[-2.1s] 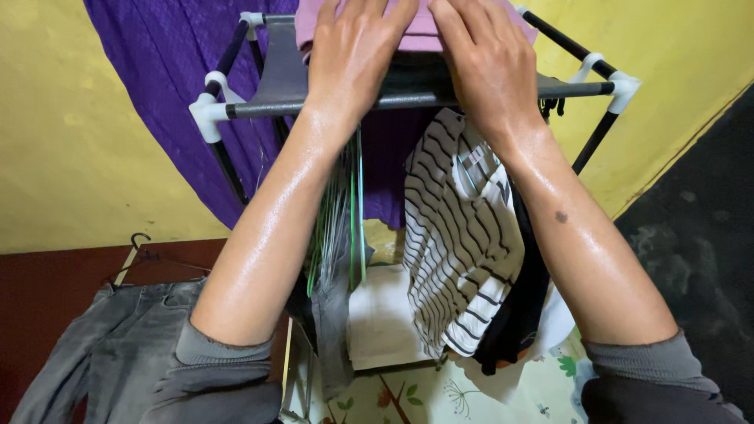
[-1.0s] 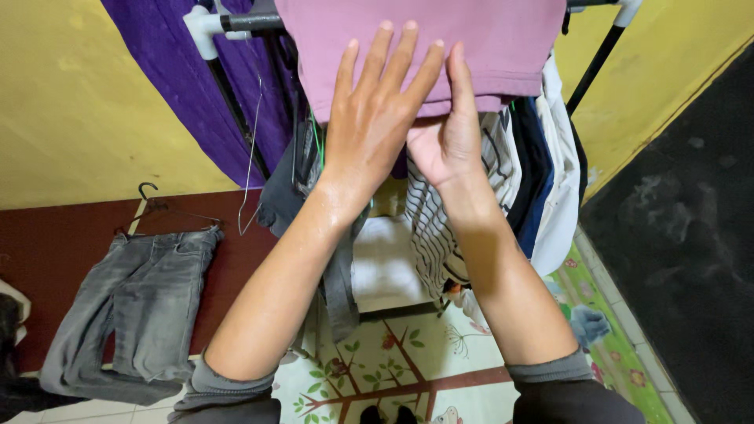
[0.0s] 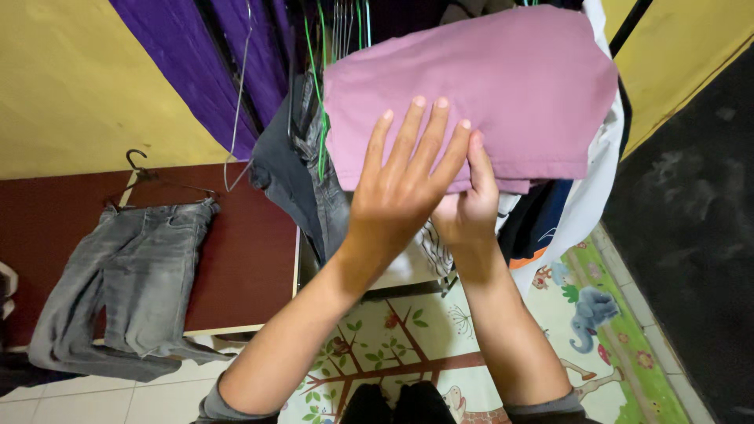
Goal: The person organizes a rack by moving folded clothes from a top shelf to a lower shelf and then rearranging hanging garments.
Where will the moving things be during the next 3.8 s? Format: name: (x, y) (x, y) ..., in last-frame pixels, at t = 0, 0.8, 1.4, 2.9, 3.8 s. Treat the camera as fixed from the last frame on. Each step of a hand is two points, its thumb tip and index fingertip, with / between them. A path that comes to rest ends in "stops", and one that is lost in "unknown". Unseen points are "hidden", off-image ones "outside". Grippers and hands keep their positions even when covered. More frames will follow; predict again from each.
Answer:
folded pink garment: (469, 104) (401, 247) (384, 270) (361, 227) (367, 220)
left hand: (442, 157)/(459, 119) (407, 268)/(414, 247) (388, 289)/(394, 269) (361, 232)/(347, 221) (373, 240)/(364, 225)
right hand: (479, 139)/(452, 118) (439, 253)/(416, 241) (417, 283)/(407, 267) (383, 215)/(396, 203) (384, 222)/(387, 209)

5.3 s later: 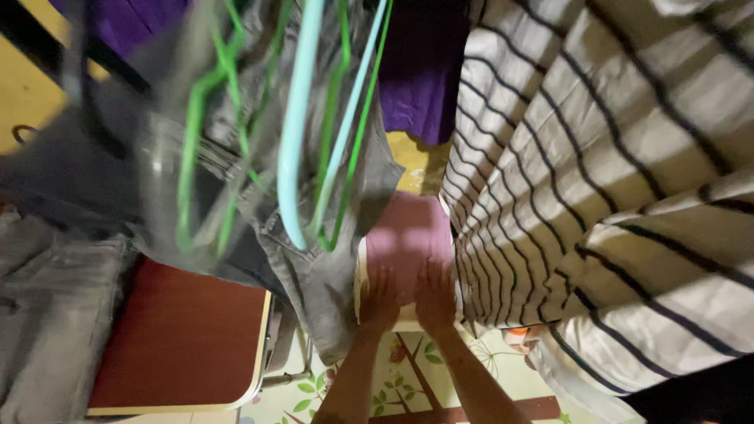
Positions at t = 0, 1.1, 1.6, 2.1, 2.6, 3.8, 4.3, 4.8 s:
left hand: (400, 288)/(387, 267) (416, 306)/(410, 281) (655, 400)/(482, 224) unknown
right hand: (416, 285)/(424, 260) (504, 296)/(482, 275) outside/(735, 157) unknown

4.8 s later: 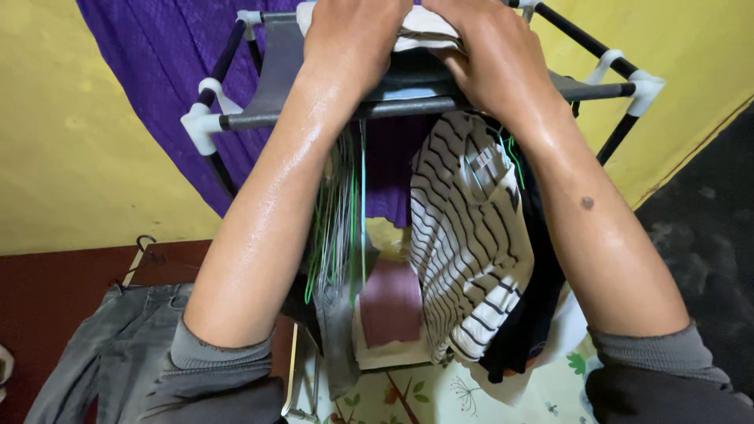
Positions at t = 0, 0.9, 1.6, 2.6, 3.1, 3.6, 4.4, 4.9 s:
folded cream trousers: (412, 19) (438, 77) (423, 90) (441, 147) (454, 230) (424, 308) (400, 323) (398, 317)
right hand: (445, 52)/(422, 1) (488, 120)/(531, 77) (480, 103)/(482, 74) (488, 171)/(530, 115) (492, 254)/(523, 209) (454, 327)/(476, 293) (418, 334)/(431, 312) (413, 326)/(423, 306)

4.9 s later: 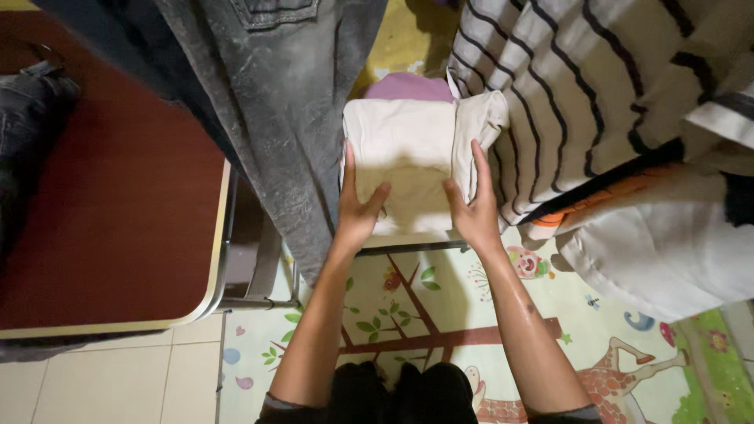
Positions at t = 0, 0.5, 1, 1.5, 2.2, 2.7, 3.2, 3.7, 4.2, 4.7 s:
folded cream trousers: (418, 163) (405, 109) (399, 121) (390, 118) (389, 104) (396, 94) (404, 93) (443, 74) stops
left hand: (388, 187)/(347, 144) (388, 146)/(346, 108) (396, 131)/(399, 105) (406, 137)/(394, 110) (399, 131)/(394, 103) (402, 136)/(390, 107) (406, 147)/(388, 119) (416, 170)/(400, 142) (426, 147)/(411, 112) outside
right hand: (448, 183)/(475, 143) (443, 133)/(468, 97) (417, 123)/(411, 103) (417, 125)/(427, 101) (409, 132)/(411, 106) (412, 133)/(417, 106) (428, 135)/(441, 109) (428, 139)/(442, 112) (450, 115)/(461, 81) outside

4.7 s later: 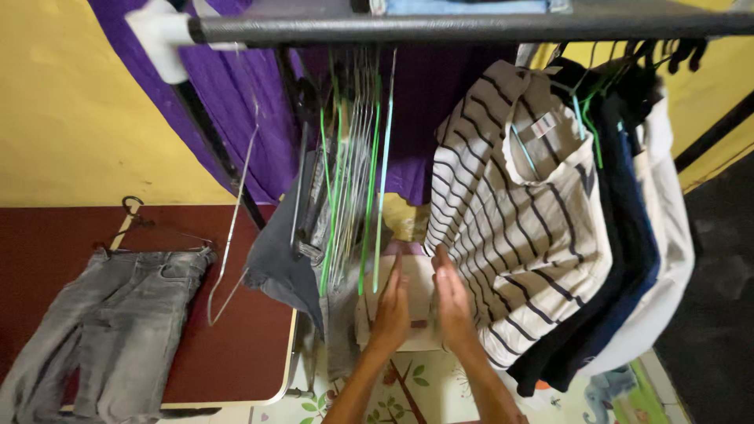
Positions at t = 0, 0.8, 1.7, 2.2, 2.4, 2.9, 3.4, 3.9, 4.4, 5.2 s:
folded light blue jeans: (465, 6) (465, 6) outside outside outside outside (563, 46) (542, 206) (490, 369) (421, 365)
left hand: (404, 279)/(401, 254) (475, 197)/(457, 114) outside outside outside unknown
right hand: (443, 271)/(440, 249) (555, 170)/(579, 93) outside outside outside unknown

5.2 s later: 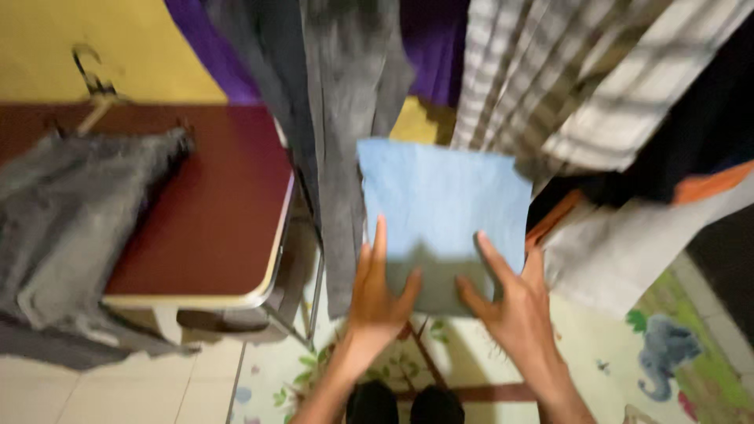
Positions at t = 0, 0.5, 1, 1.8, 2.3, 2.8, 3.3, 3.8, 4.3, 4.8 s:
folded light blue jeans: (442, 224) (426, 216) (427, 220) (438, 168) (440, 122) (434, 122) (430, 130) (423, 141) (410, 141) (410, 141)
left hand: (415, 272)/(375, 215) (407, 256)/(377, 213) (407, 258)/(380, 219) (419, 201)/(392, 165) (425, 142)/(400, 106) (432, 134)/(426, 121) (423, 144)/(419, 130) (417, 164)/(409, 145) (404, 168)/(396, 147) (402, 175)/(394, 153)
right hand: (461, 282)/(480, 234) (439, 260)/(454, 226) (438, 265)/(452, 233) (453, 214)/(471, 181) (457, 154)/(471, 127) (448, 134)/(450, 129) (450, 143)/(455, 130) (430, 161)/(439, 145) (413, 165)/(423, 143) (409, 165)/(421, 143)

